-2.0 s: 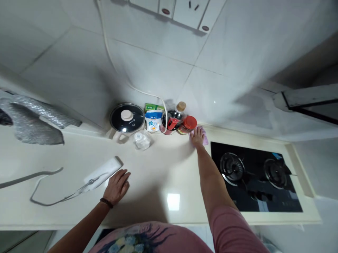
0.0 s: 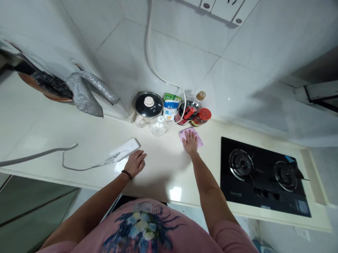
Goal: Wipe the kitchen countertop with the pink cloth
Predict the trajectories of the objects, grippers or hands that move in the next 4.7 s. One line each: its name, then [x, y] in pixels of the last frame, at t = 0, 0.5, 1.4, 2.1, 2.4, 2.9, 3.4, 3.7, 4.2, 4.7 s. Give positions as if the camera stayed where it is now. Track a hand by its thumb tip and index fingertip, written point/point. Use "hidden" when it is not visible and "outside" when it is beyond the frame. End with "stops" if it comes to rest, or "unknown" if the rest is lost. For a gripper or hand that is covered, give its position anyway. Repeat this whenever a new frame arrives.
pink cloth: [191, 138] [214, 148] [204, 137] [214, 143] [214, 168] [190, 187] [198, 182] [212, 188] [172, 160] [209, 158]
right hand: [184, 139]/[186, 132] [209, 142]/[214, 139] [198, 136]/[201, 130] [208, 141]/[211, 135] [208, 167]/[213, 160] [183, 184]/[190, 176] [191, 181]/[195, 173] [208, 180]/[215, 175] [164, 163]/[166, 154] [192, 150]/[195, 146]

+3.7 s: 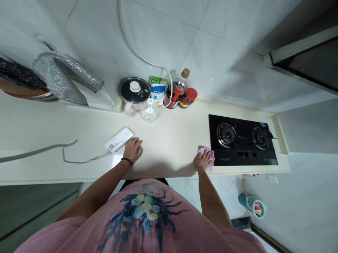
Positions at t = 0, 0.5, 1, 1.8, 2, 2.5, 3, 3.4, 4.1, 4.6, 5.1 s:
pink cloth: [205, 158] [167, 141] [200, 134] [185, 119] [205, 125] [167, 120] [193, 130] [206, 138] [202, 136] [201, 135] [197, 137]
right hand: [201, 152]/[206, 147] [161, 146]/[161, 137] [184, 130]/[186, 127] [180, 119]/[181, 113] [199, 122]/[203, 118] [161, 120]/[163, 114] [188, 129]/[190, 123] [202, 137]/[205, 134] [200, 136]/[201, 136] [200, 137]/[201, 134] [195, 139]/[198, 137]

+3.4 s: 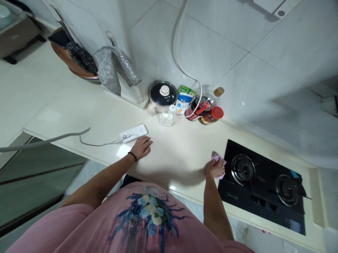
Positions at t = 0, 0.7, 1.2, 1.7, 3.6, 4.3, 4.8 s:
pink cloth: [218, 164] [214, 160] [213, 158] [208, 159] [203, 165] [212, 186] [162, 172]
right hand: [214, 161]/[218, 159] [212, 159]/[213, 160] [212, 160]/[213, 157] [206, 161]/[209, 159] [196, 161]/[200, 159] [211, 185]/[213, 182] [161, 175]/[161, 170]

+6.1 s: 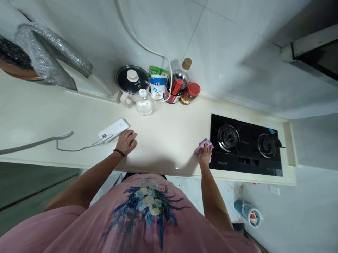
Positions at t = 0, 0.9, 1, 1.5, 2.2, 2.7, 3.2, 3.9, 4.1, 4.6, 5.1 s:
pink cloth: [204, 148] [192, 117] [190, 114] [178, 114] [165, 114] [164, 113] [150, 126] [147, 117] [146, 110] [132, 110] [141, 112]
small clear bottle with white cap: [144, 104] [144, 104] [144, 104] [144, 104] [144, 104] [144, 104] [144, 104] [163, 104] stops

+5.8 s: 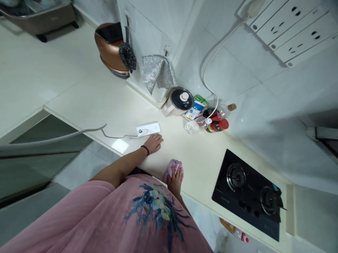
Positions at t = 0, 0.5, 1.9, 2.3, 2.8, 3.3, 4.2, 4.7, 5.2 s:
pink cloth: [174, 171] [179, 142] [167, 153] [169, 130] [188, 171] [195, 176] [162, 157] [160, 120] [145, 135]
white power bank: [148, 129] [148, 129] [148, 129] [148, 129] [148, 129] [148, 129] [127, 117] [112, 112] [111, 111]
left hand: [159, 145]/[164, 142] [160, 145]/[163, 142] [161, 145]/[164, 138] [161, 145]/[164, 137] [160, 145]/[164, 137] [159, 146]/[164, 139] [130, 124]/[127, 114] [115, 119]/[110, 108] [115, 119]/[109, 105]
right hand: [169, 175]/[172, 165] [174, 144]/[180, 139] [160, 159]/[164, 150] [162, 137]/[165, 128] [182, 174]/[187, 168] [189, 174]/[197, 174] [154, 163]/[160, 155] [155, 124]/[161, 118] [138, 141]/[143, 132]

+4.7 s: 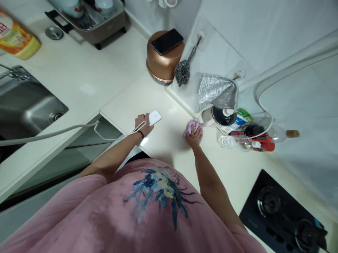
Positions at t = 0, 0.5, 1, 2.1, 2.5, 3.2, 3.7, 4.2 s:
pink cloth: [193, 129] [177, 144] [203, 172] [199, 180] [212, 182] [180, 123] [170, 126] [191, 151]
left hand: [152, 126]/[149, 115] [154, 126]/[149, 113] [157, 143]/[161, 137] [156, 144]/[157, 135] [156, 145]/[158, 136] [157, 144]/[159, 136] [157, 144]/[158, 135] [157, 144]/[157, 134]
right hand: [187, 133]/[193, 126] [171, 149]/[176, 140] [198, 172]/[205, 168] [192, 182]/[198, 176] [207, 178]/[214, 174] [175, 127]/[179, 119] [164, 130]/[167, 121] [184, 155]/[188, 148]

